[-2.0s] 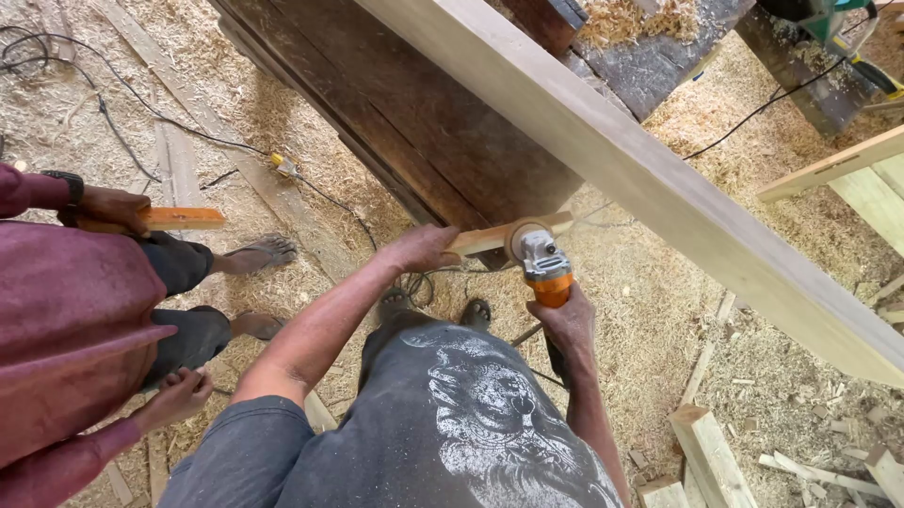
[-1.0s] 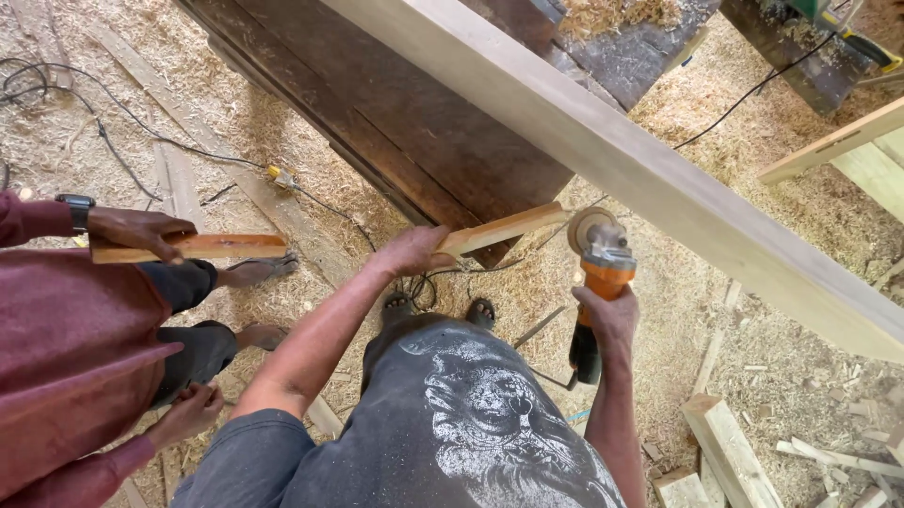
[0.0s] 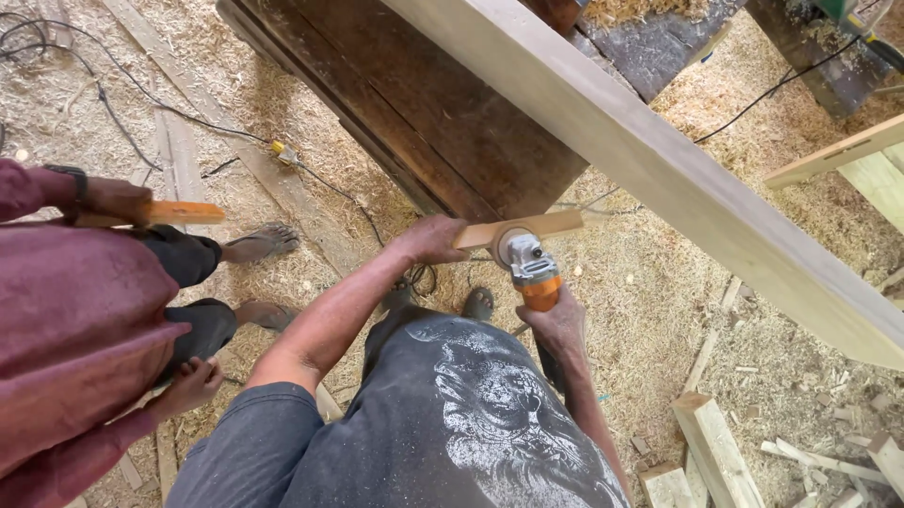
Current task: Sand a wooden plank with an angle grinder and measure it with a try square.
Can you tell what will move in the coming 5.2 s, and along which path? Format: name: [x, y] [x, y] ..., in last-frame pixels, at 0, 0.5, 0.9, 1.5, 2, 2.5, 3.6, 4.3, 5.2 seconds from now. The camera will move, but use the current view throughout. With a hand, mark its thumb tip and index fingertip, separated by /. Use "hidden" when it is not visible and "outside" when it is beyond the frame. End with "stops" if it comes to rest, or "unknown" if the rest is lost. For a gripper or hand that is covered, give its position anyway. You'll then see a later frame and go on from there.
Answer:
orange angle grinder: [538, 285] [559, 281] [587, 284] [607, 281] [558, 288] [539, 283] [589, 277] [621, 283] [628, 340]
short pale wooden strip: [506, 230] [517, 230] [525, 231] [529, 239] [519, 242] [513, 234] [526, 229] [532, 225] outside
left hand: [467, 257]/[461, 237] [466, 261]/[460, 242] [464, 262]/[461, 243] [470, 265]/[458, 244] [476, 267]/[462, 245] [468, 258]/[465, 250] [466, 258]/[460, 252] [466, 261]/[458, 251] [387, 76]/[371, 46]
right hand: [519, 309]/[541, 285] [539, 305]/[559, 286] [564, 305]/[582, 291] [582, 294]/[598, 287] [538, 314]/[558, 297] [521, 308]/[539, 288] [565, 297]/[584, 282] [595, 291]/[610, 286] [599, 347]/[613, 340]

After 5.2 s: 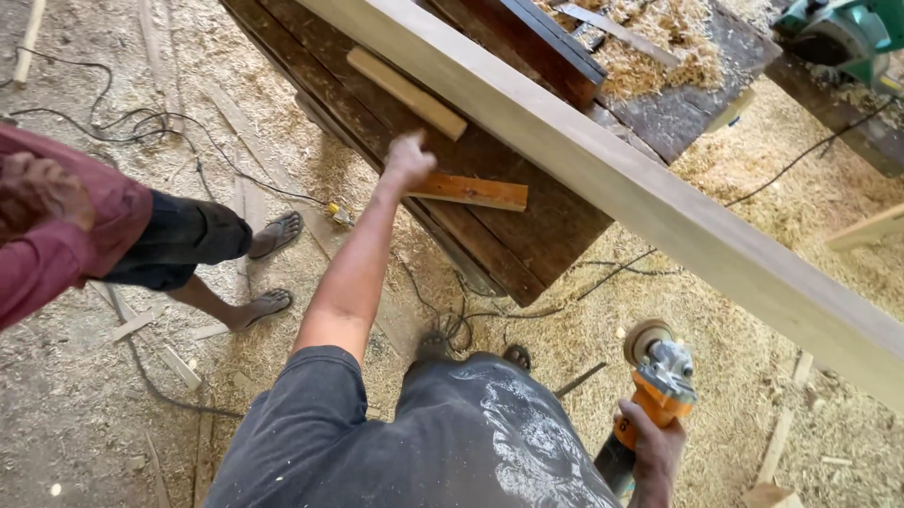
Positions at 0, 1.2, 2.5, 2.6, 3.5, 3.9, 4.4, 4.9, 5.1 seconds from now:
orange angle grinder: [655, 398] [547, 321] [610, 318] [617, 318] [568, 313] [601, 315] [643, 324] [552, 318] [550, 317]
short orange-brown wooden strip: [463, 190] [541, 269] [532, 268] [531, 268] [528, 268] [533, 267] [534, 274] [536, 260] [537, 261]
left hand: [422, 148]/[411, 124] [476, 284]/[481, 273] [470, 286]/[475, 273] [470, 285]/[476, 272] [470, 286]/[476, 271] [471, 285]/[477, 270] [479, 291]/[473, 275] [480, 290]/[480, 266] [473, 290]/[481, 271]
right hand: [624, 404]/[640, 398] [531, 345]/[551, 324] [583, 339]/[607, 323] [589, 337]/[613, 324] [550, 336]/[566, 316] [577, 337]/[599, 320] [612, 335]/[634, 329] [535, 344]/[553, 322] [536, 341]/[553, 321]

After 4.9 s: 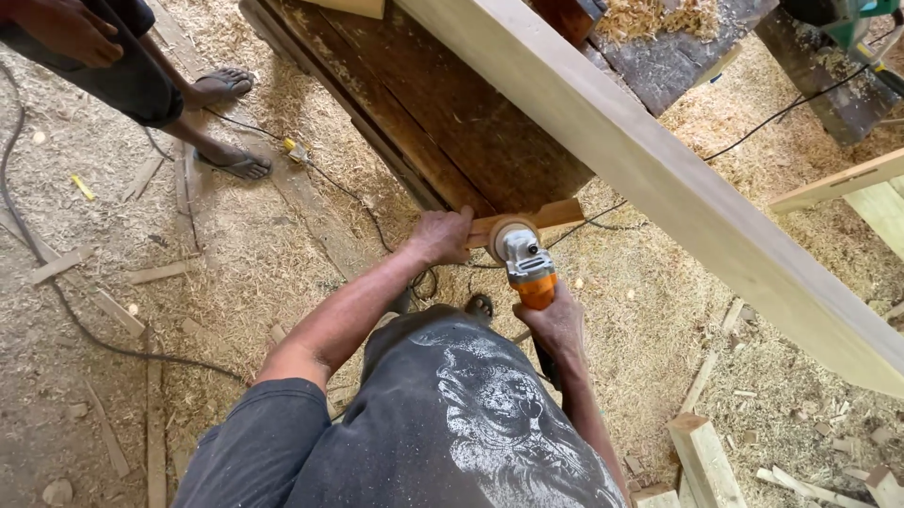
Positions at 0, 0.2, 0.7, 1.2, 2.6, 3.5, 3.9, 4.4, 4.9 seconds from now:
orange angle grinder: [534, 282] [532, 281] [537, 283] [561, 283] [564, 289] [543, 270] [566, 270] [594, 265] [611, 263]
right hand: [516, 308]/[534, 286] [517, 305]/[534, 285] [519, 306]/[536, 285] [539, 306]/[560, 290] [541, 306]/[565, 294] [524, 297]/[543, 277] [544, 290]/[566, 275] [570, 280]/[590, 268] [587, 269]/[603, 264]

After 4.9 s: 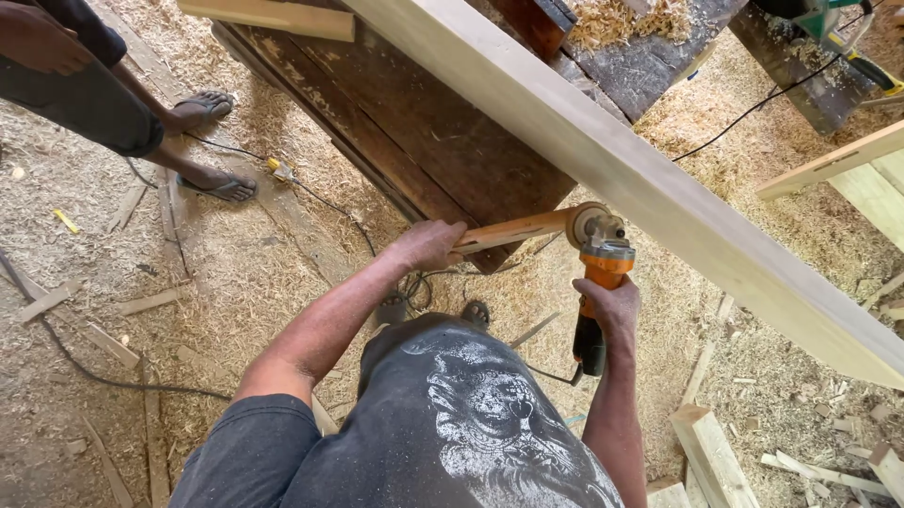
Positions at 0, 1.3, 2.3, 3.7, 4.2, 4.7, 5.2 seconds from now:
orange angle grinder: [603, 274] [593, 274] [532, 303] [579, 303] [606, 304] [538, 303] [565, 302]
left hand: [460, 260]/[457, 241] [464, 259]/[456, 239] [458, 269]/[465, 242] [459, 268]/[465, 236] [457, 267]/[463, 239] [458, 275]/[457, 243] [461, 279]/[460, 243]
right hand: [579, 282]/[595, 275] [564, 292]/[584, 281] [516, 326]/[534, 304] [554, 320]/[574, 306] [579, 314]/[594, 307] [519, 328]/[538, 308] [543, 322]/[563, 307]

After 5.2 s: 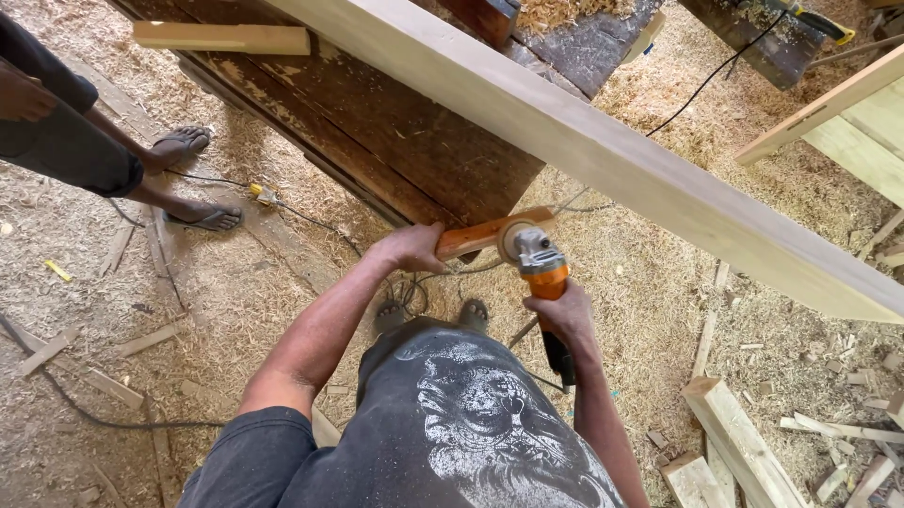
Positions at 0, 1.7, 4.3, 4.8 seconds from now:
orange angle grinder: [545, 279] [663, 372] hidden hidden
left hand: [441, 271]/[437, 237] [525, 289]/[520, 258] [261, 317]/[237, 314] [275, 260]/[260, 255]
right hand: [526, 302]/[545, 285] [682, 373]/[665, 361] unknown

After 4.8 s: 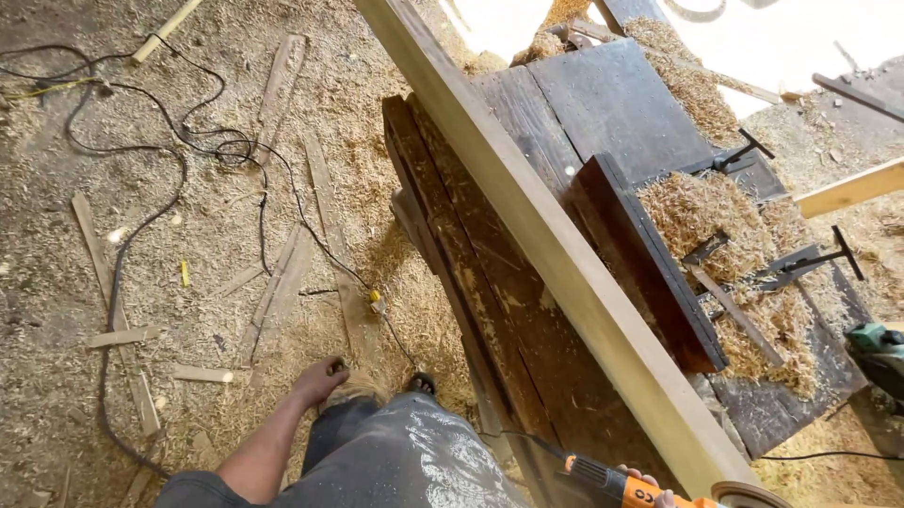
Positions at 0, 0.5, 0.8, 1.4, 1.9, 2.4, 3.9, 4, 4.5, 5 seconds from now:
orange angle grinder: hidden outside outside [527, 470] [571, 405] [554, 397] [629, 478] [623, 475] [626, 482] [634, 489]
metal try square: [720, 295] [720, 295] [720, 295] [720, 295] [720, 295] [720, 295] [745, 328] [751, 331] [859, 245] [584, 243]
left hand: [349, 375]/[337, 359] [332, 357]/[325, 345] [322, 312]/[313, 302] [394, 308]/[401, 293] [435, 295]/[438, 279] [455, 306]/[454, 291] [722, 308]/[733, 302] [720, 310]/[731, 304] [794, 260]/[806, 246] [528, 257]/[545, 243]

